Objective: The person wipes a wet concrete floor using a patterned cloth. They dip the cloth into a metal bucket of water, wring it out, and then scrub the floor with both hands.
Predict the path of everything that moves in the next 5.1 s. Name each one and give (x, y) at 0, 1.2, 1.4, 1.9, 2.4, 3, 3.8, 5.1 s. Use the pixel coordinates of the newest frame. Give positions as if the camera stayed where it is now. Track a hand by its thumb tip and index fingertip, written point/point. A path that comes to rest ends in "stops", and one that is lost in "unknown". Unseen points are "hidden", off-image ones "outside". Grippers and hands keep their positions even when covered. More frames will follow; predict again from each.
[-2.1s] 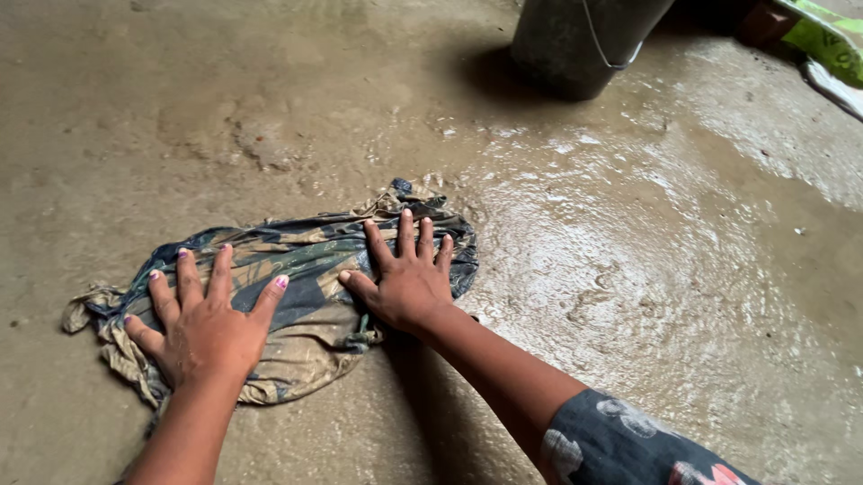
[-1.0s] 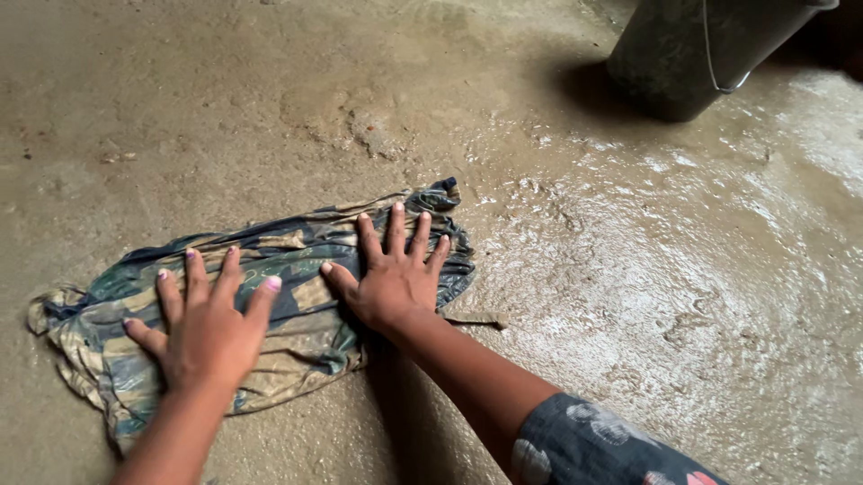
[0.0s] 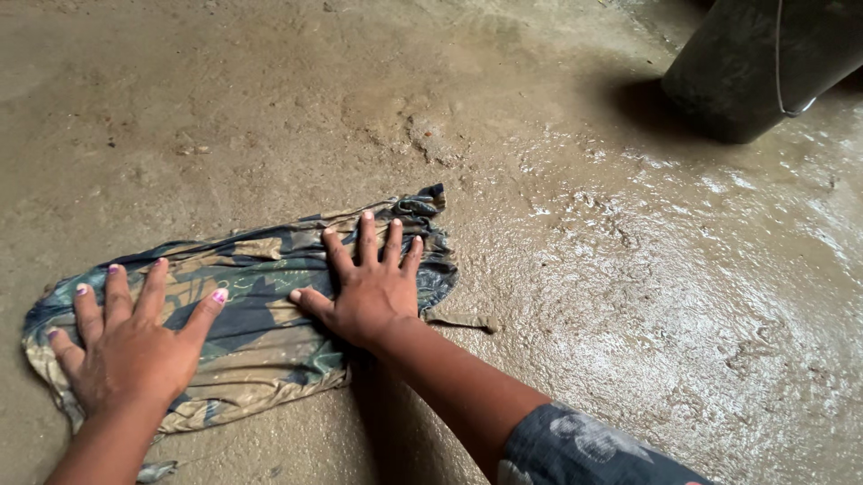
camouflage patterned cloth: (251, 321) (257, 315) (258, 317) (253, 335) (244, 342) (250, 370) (309, 351) (323, 342)
left hand: (219, 302)/(151, 265) (232, 328)/(175, 287) (230, 336)/(178, 290) (222, 368)/(164, 325) (233, 388)/(172, 344) (247, 421)/(168, 397) (356, 367)/(301, 328) (284, 378)/(238, 339)
right hand: (291, 295)/(330, 226) (290, 338)/(320, 265) (289, 349)/(317, 275) (284, 383)/(308, 301) (281, 415)/(300, 328) (298, 423)/(310, 334) (371, 352)/(381, 281) (392, 361)/(382, 327)

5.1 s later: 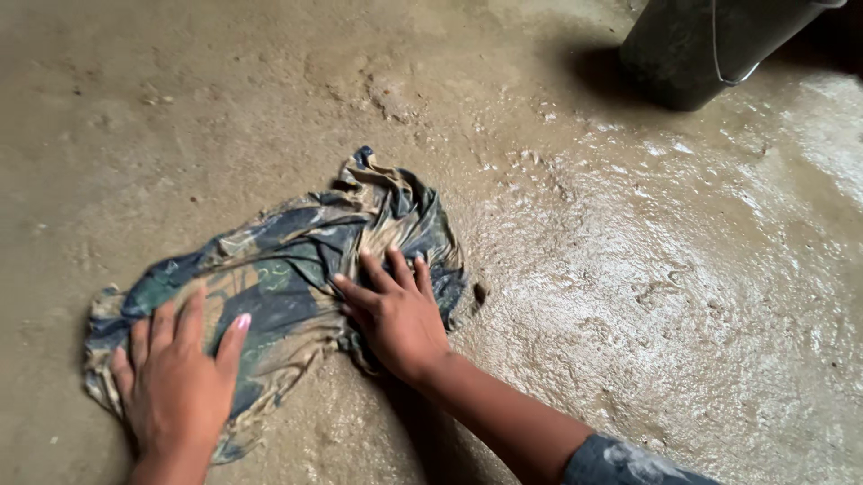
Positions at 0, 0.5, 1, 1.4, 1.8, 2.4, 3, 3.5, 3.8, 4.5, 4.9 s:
camouflage patterned cloth: (280, 294) (292, 281) (279, 266) (287, 101) (327, 83) outside outside outside outside (691, 27) (658, 6)
left hand: (243, 327)/(197, 291) (264, 320)/(238, 254) (244, 209)/(223, 197) (164, 63)/outside (202, 22)/outside outside/(379, 18) outside outside outside (669, 24)/(658, 24) outside
right hand: (345, 310)/(338, 280) (363, 270)/(342, 248) (405, 194)/(387, 170) (409, 30)/(413, 11) (487, 22)/outside outside outside outside outside outside (680, 27)/(664, 34)

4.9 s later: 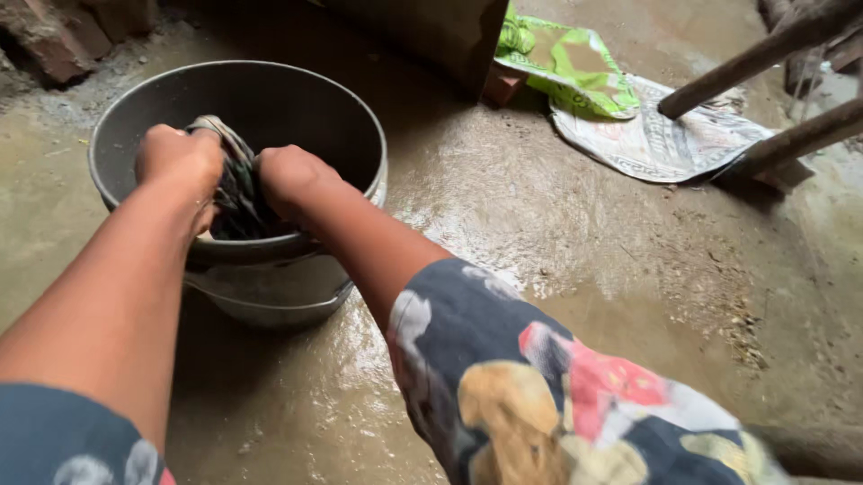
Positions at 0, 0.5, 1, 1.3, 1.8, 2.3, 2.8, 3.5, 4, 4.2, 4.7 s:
camouflage patterned cloth: (237, 186) (245, 203) (222, 211) (226, 224) (267, 210) (256, 204) (247, 132) (268, 227) (229, 148) (254, 189) (227, 147)
left hand: (207, 137)/(199, 146) (200, 174)/(177, 152) (184, 147)/(175, 155) (173, 130)/(173, 151) (106, 115)/(175, 141) (220, 90)/(261, 137) (190, 121)/(194, 122) (188, 130)/(201, 172) (130, 57)/(221, 105) (203, 57)/(218, 108) (158, 71)/(222, 114)
right hand: (282, 194)/(274, 200) (277, 197)/(270, 193) (234, 227)/(228, 223) (252, 220)/(246, 215) (207, 140)/(185, 127) (217, 137)/(247, 134) (287, 102)/(278, 98) (249, 177)/(257, 164) (233, 50)/(247, 41) (226, 81)/(211, 114) (206, 54)/(226, 100)

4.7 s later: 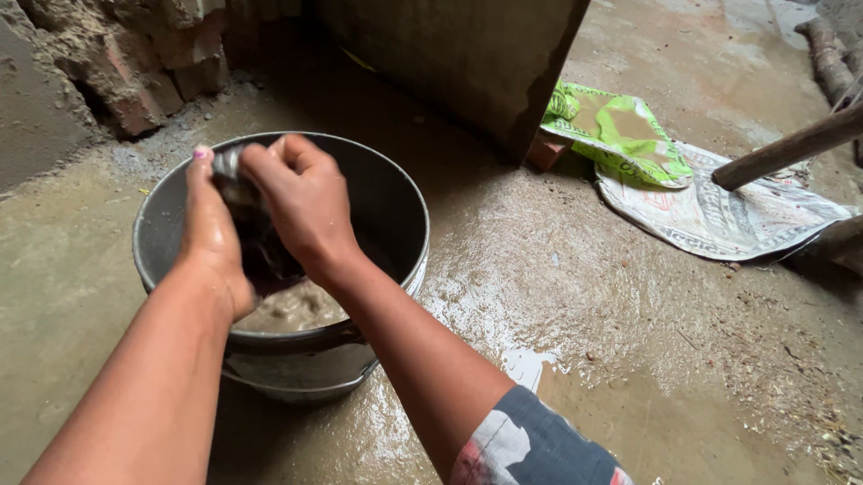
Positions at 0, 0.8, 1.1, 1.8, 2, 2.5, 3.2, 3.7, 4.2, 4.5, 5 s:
camouflage patterned cloth: (254, 222) (285, 216) (290, 209) (69, 270) (31, 345) outside outside hidden hidden hidden hidden
left hand: (200, 150)/(258, 185) (253, 165)/(256, 205) (256, 135)/(266, 174) outside/(59, 253) outside outside outside unknown
right hand: (241, 143)/(258, 180) (288, 147)/(294, 191) (283, 132)/(293, 168) (135, 355)/(92, 184) (117, 375)/(78, 247) outside outside unknown

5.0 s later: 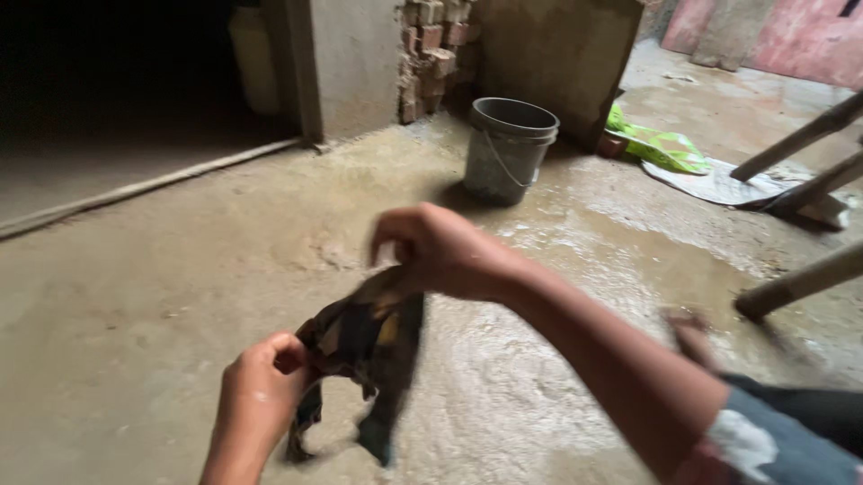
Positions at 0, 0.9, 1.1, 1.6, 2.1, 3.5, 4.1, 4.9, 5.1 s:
camouflage patterned cloth: (364, 350) (296, 415) (309, 409) (273, 438) outside (311, 481) outside (328, 477) (322, 481)
left hand: (310, 371)/(307, 365) (199, 415)/(203, 400) (154, 411)/(153, 390) (21, 424)/(14, 405) (341, 472)/(320, 429) (320, 452)/(300, 418) outside (343, 446)/(323, 412) (335, 452)/(314, 415)
right hand: (383, 298)/(385, 267) (402, 344)/(402, 356) (436, 296)/(432, 313) (516, 244)/(508, 236) (348, 441)/(344, 403) (331, 462)/(327, 417) outside/(270, 472) (351, 445)/(354, 399) (343, 451)/(349, 405)

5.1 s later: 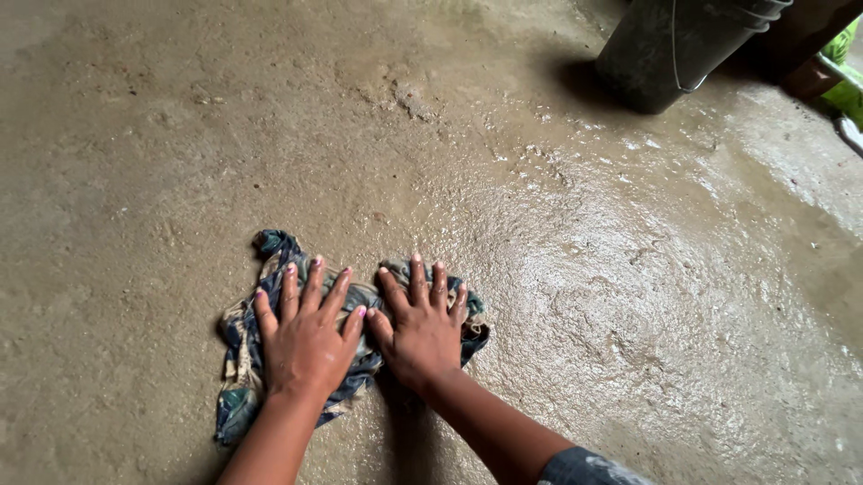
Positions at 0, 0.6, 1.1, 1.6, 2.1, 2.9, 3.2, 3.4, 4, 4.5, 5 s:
camouflage patterned cloth: (340, 334) (276, 354) (332, 342) (355, 330) (300, 359) (283, 374) (345, 327) (350, 326) (276, 350) (237, 386) (329, 316)
left hand: (359, 311)/(345, 267) (289, 349)/(252, 310) (360, 308)/(338, 263) (385, 313)/(373, 267) (312, 341)/(277, 303) (311, 350)/(272, 310) (371, 312)/(360, 265) (381, 312)/(369, 267) (288, 341)/(247, 299) (250, 369)/(200, 331) (356, 306)/(338, 258)
right hand: (370, 313)/(385, 269) (299, 346)/(301, 295) (369, 308)/(376, 264) (395, 313)/(415, 271) (323, 335)/(336, 285) (317, 341)/(312, 289) (380, 309)/(384, 263) (389, 308)/(398, 262) (297, 335)/(308, 283) (260, 365)/(260, 311) (370, 298)/(373, 254)

